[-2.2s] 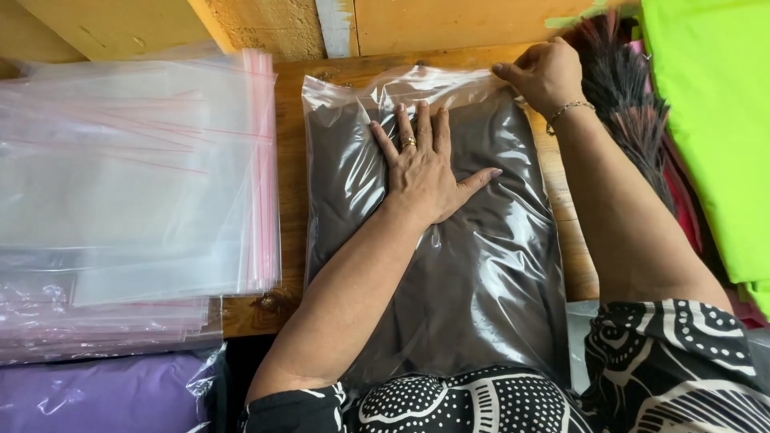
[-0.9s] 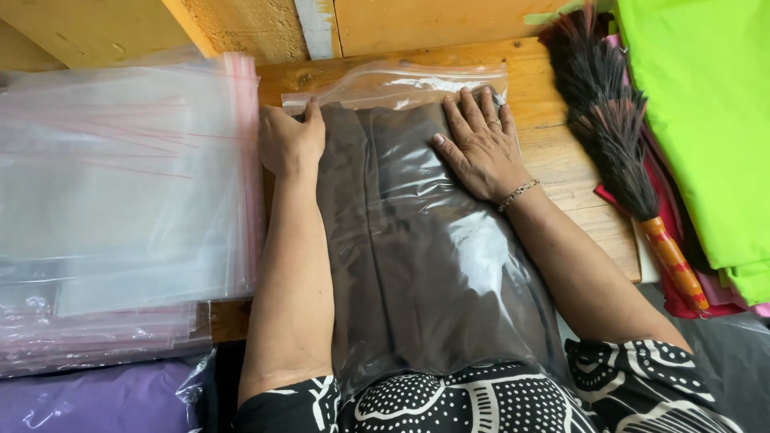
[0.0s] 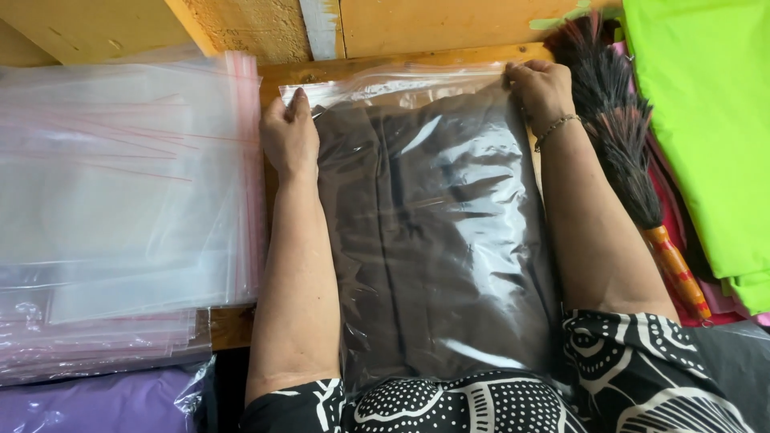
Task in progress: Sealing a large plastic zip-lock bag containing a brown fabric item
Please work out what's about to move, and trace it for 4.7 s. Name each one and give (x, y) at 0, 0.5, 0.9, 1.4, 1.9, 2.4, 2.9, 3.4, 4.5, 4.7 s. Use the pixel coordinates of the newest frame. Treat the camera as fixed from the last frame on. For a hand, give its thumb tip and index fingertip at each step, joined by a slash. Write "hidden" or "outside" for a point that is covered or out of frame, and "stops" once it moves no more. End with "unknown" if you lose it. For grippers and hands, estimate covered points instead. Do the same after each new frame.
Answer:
left hand: (299, 91)/(300, 123) (286, 80)/(301, 89) (287, 74)/(306, 83) (303, 73)/(319, 104) (314, 79)/(324, 105) (322, 75)/(330, 83) (322, 74)/(326, 77) (332, 76)/(334, 79) (337, 77)/(340, 90) (340, 80)/(340, 90)
right hand: (506, 67)/(507, 81) (534, 53)/(531, 66) (534, 58)/(533, 68) (452, 55)/(454, 31) (333, 95)/(351, 88) (333, 83)/(344, 83) (333, 91)/(353, 84) (338, 85)/(347, 84) (344, 91)/(357, 91) (343, 87)/(344, 83)

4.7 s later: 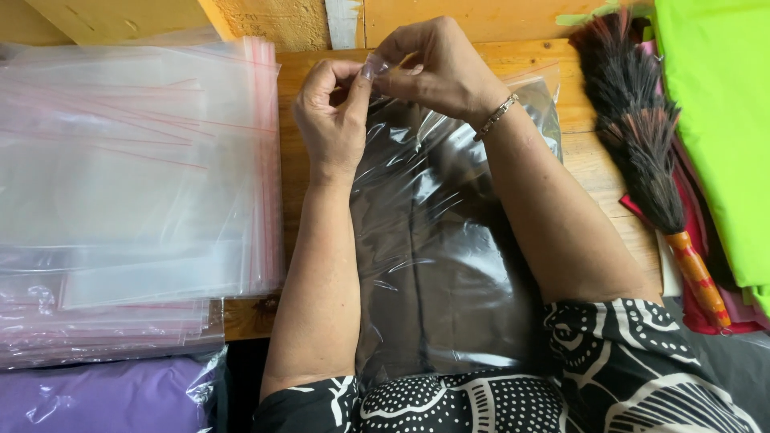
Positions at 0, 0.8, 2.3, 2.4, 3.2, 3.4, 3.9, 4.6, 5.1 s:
left hand: (368, 70)/(367, 80) (366, 69)/(365, 74) (369, 68)/(365, 88) (367, 66)/(361, 88) (375, 72)/(375, 71) (372, 72)/(373, 72) (380, 73)/(386, 68) (374, 68)/(369, 74) (386, 73)/(385, 69)
right hand: (369, 77)/(370, 72) (378, 80)/(383, 75) (374, 77)/(383, 77) (375, 79)/(383, 80) (384, 76)/(386, 75) (395, 77)/(399, 75) (397, 78)/(393, 72) (397, 81)/(395, 77) (397, 84)/(397, 78)

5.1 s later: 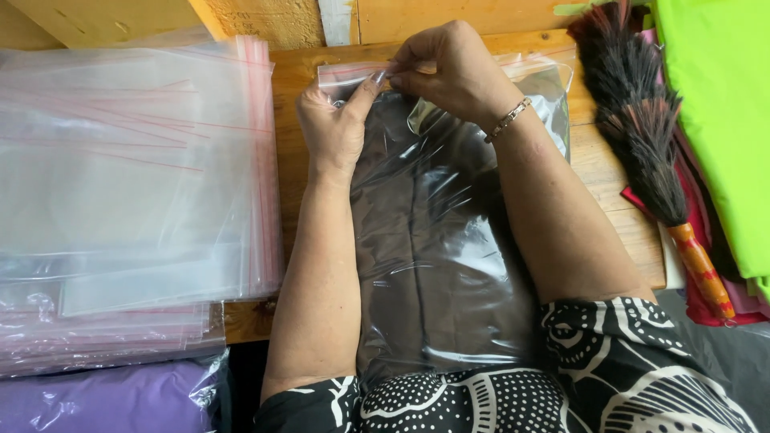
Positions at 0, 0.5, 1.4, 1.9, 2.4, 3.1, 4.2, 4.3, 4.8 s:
clear zip-lock bag with brown fabric: (448, 224) (450, 222) (452, 223) (450, 220) (451, 225) (449, 203) (422, 148) (423, 149) (414, 137)
left hand: (381, 72)/(380, 67) (375, 70)/(371, 67) (368, 68)/(363, 66) (346, 59)/(339, 54) (416, 102)/(355, 44) (455, 259)/(476, 280) (285, 204)/(283, 208) (330, 195)/(324, 166) (449, 120)/(418, 66)
right hand: (393, 82)/(392, 76) (401, 72)/(408, 74) (430, 77)/(434, 71) (460, 68)/(461, 60) (516, 75)/(513, 78) (605, 109)/(595, 111) (565, 196)/(569, 197) (554, 194)/(566, 176) (591, 173)/(592, 173)

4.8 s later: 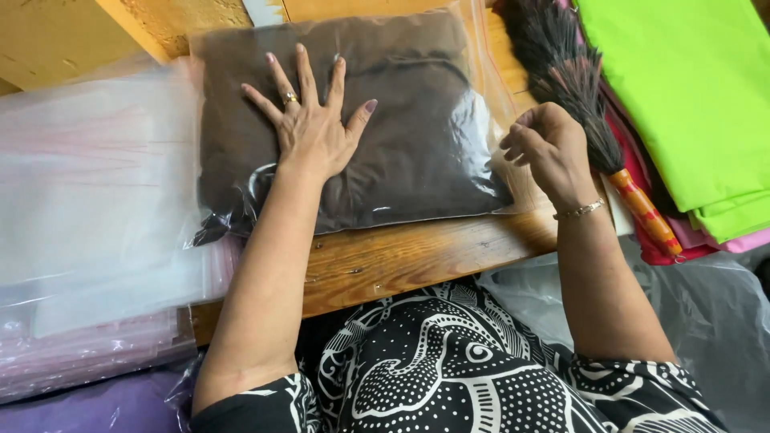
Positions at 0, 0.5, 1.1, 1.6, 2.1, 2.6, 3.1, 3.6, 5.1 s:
clear zip-lock bag with brown fabric: (346, 124) (348, 124) (348, 127) (349, 127) (309, 181) (314, 178) stops
left hand: (372, 101)/(339, 58) (385, 116)/(350, 76) (383, 117)/(350, 76) (337, 107)/(338, 112) (286, 156)/(278, 134) (366, 93)/(357, 65) (359, 94)/(354, 71) (355, 101)/(356, 77) (307, 147)/(274, 111)
right hand: (516, 131)/(517, 130) (381, 134)/(385, 80) (377, 140)/(387, 94) (382, 143)/(389, 99) (346, 164)/(345, 119) (352, 131)/(355, 88) (352, 134)/(353, 92) (353, 138)/(357, 95) (352, 198)/(360, 139)

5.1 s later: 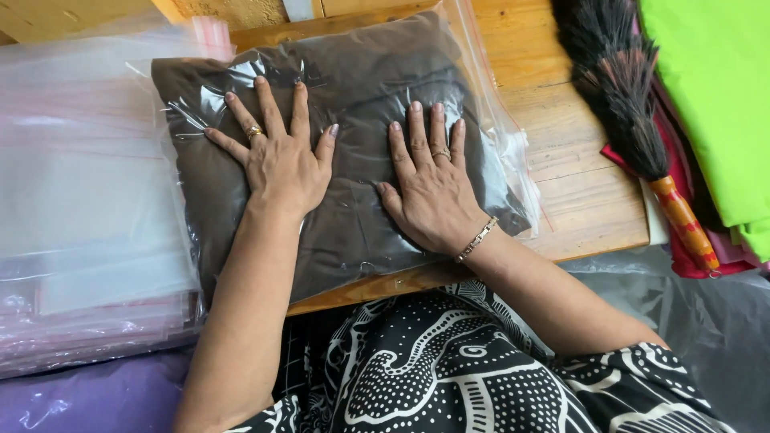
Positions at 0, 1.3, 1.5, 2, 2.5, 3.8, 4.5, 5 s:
left hand: (333, 127)/(299, 84) (431, 89)/(402, 44) (414, 99)/(405, 54) (416, 111)/(407, 60) (420, 112)/(408, 61) (525, 113)/(508, 68) (486, 135)/(488, 91) (485, 136)/(485, 87)
right hand: (379, 186)/(392, 123) (352, 230)/(365, 162) (354, 232)/(366, 164) (411, 199)/(423, 140) (411, 209)/(424, 147) (509, 147)/(515, 145) (509, 171)/(510, 177) (490, 135)/(484, 138)

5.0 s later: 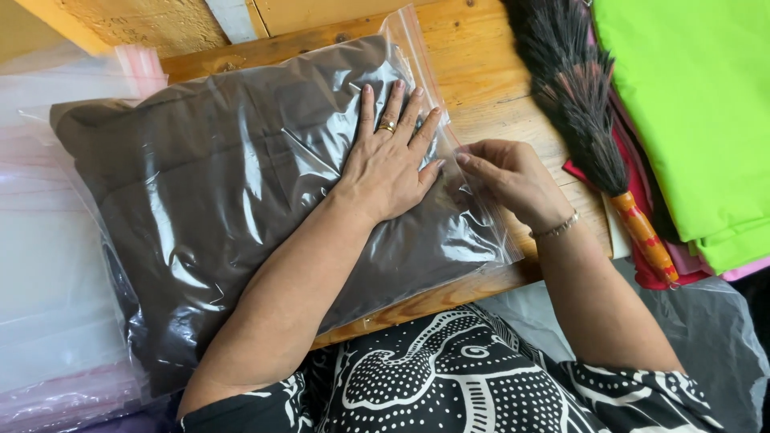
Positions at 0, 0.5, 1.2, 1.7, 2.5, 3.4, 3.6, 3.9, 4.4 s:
left hand: (443, 163)/(440, 109) (444, 161)/(439, 103) (449, 160)/(432, 89) unknown
right hand: (446, 165)/(443, 165) (445, 146)/(447, 128) (437, 115)/(433, 115) (437, 103)/(434, 108) (444, 135)/(446, 147) (454, 185)/(462, 176) (460, 176)/(485, 182) (468, 175)/(470, 179) (474, 194)/(475, 198)

